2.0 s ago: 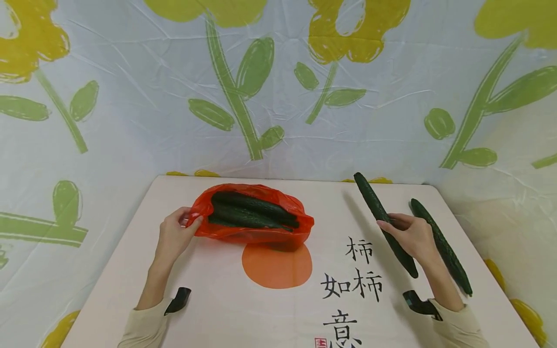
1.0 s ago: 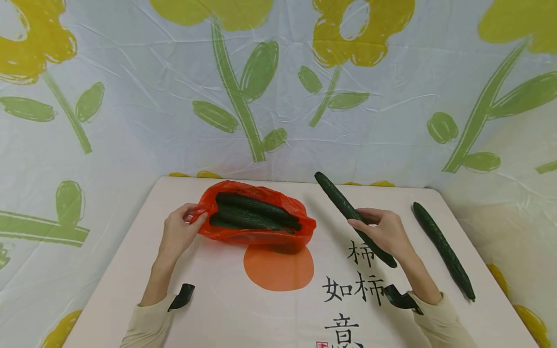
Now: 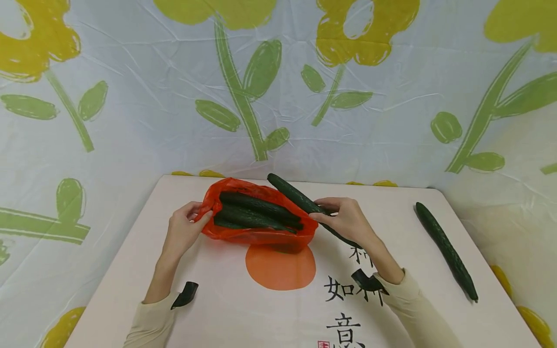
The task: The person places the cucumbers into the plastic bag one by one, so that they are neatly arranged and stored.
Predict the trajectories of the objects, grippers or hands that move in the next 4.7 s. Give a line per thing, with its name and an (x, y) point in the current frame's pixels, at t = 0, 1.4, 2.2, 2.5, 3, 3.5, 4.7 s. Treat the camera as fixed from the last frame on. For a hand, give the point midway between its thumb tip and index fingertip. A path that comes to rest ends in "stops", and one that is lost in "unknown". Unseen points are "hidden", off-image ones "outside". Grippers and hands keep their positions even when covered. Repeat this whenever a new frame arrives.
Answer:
dark green cucumber: (313, 208) (256, 217) (245, 231) (244, 234) (250, 241) (249, 238) (249, 234)
left hand: (209, 210) (205, 206) (201, 203) (202, 203) (206, 205) (197, 202) (204, 214)
right hand: (314, 212) (264, 220) (246, 233) (250, 239) (280, 256) (286, 253) (290, 238)

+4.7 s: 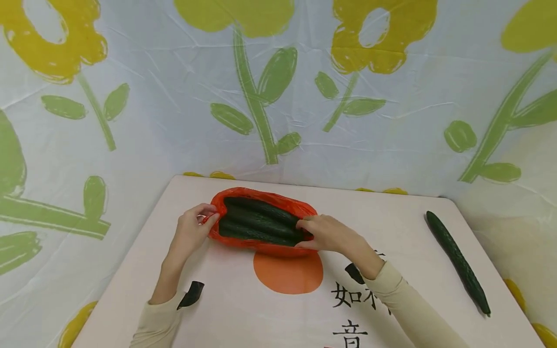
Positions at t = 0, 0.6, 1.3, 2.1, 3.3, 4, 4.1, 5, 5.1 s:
dark green cucumber: (259, 235) (263, 247) stops
right hand: (299, 241) (311, 224) (335, 227) (372, 230) (428, 237) (452, 246) (454, 247) stops

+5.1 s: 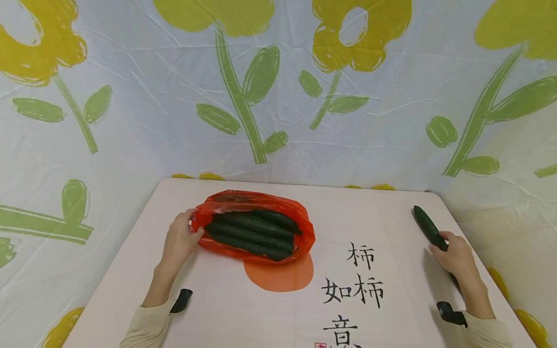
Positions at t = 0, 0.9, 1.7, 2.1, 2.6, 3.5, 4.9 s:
dark green cucumber: (444, 250) (443, 250) (430, 250) (417, 249) (397, 245) (359, 237) (292, 216)
right hand: (441, 240) (442, 240) (428, 238) (414, 238) (393, 232) (352, 229) (287, 218)

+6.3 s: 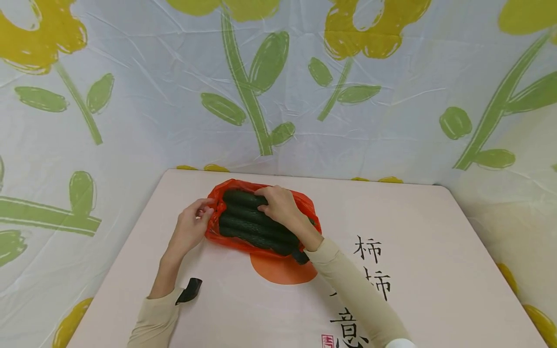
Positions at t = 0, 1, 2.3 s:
right hand: (256, 202) (257, 204) (317, 209)

